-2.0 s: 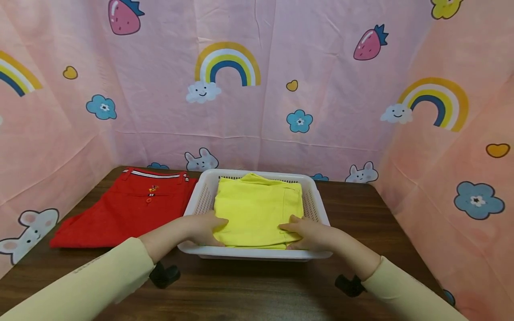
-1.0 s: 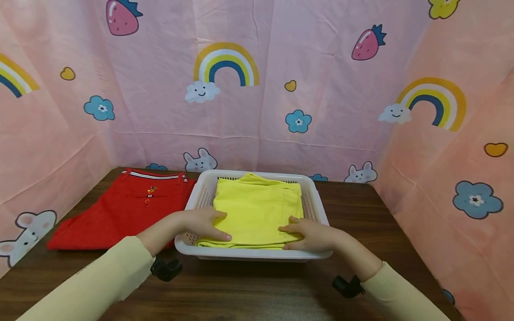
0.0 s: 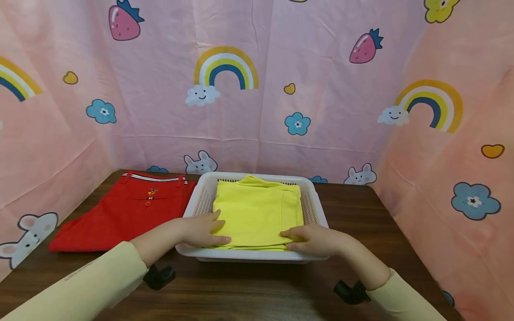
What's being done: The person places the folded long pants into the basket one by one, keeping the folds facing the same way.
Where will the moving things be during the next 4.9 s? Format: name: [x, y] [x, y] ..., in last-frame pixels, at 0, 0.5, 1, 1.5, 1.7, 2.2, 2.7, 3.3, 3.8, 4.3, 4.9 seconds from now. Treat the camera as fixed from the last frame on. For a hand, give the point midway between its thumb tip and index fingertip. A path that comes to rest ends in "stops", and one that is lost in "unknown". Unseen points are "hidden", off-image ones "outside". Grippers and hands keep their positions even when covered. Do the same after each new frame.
left hand: [219, 233] [222, 234] [217, 233] [200, 229] [190, 227] [174, 224] [142, 214] [104, 210] [79, 208] [67, 212] [70, 220]
right hand: [274, 240] [275, 240] [275, 239] [266, 235] [261, 229] [239, 225] [202, 235] [150, 263] [142, 263] [150, 259] [157, 255]

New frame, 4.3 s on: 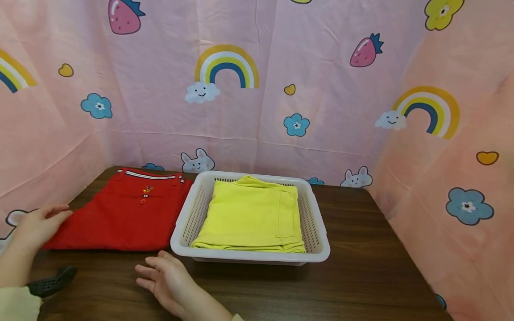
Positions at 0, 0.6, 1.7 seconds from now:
left hand: [59, 209] [62, 217] [51, 220]
right hand: [145, 258] [152, 254] [151, 246]

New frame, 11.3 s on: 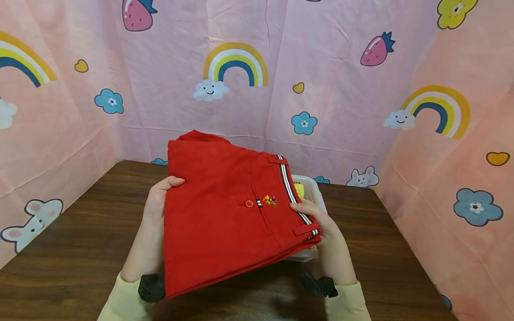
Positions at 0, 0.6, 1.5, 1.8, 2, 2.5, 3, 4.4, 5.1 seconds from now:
red folded pants: [231, 210] [256, 202] [258, 200] [258, 203] [258, 204] stops
left hand: [180, 178] [208, 189] [210, 187] [214, 193] [215, 196] [216, 202] [216, 205] [220, 180] [220, 194]
right hand: [278, 200] [300, 184] [293, 196] [294, 200] [297, 198] [295, 205] [295, 206] [292, 209] [292, 213]

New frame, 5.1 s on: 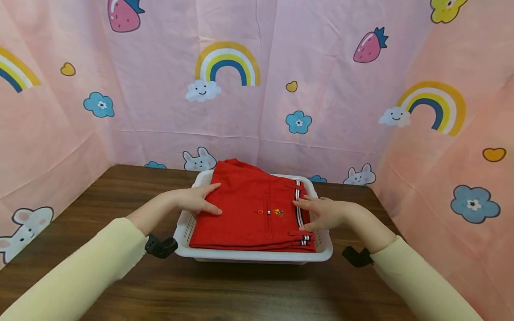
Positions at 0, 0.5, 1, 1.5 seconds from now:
left hand: [213, 197] [211, 217] [210, 221] [211, 222]
right hand: [287, 215] [290, 226] [288, 234] [288, 235]

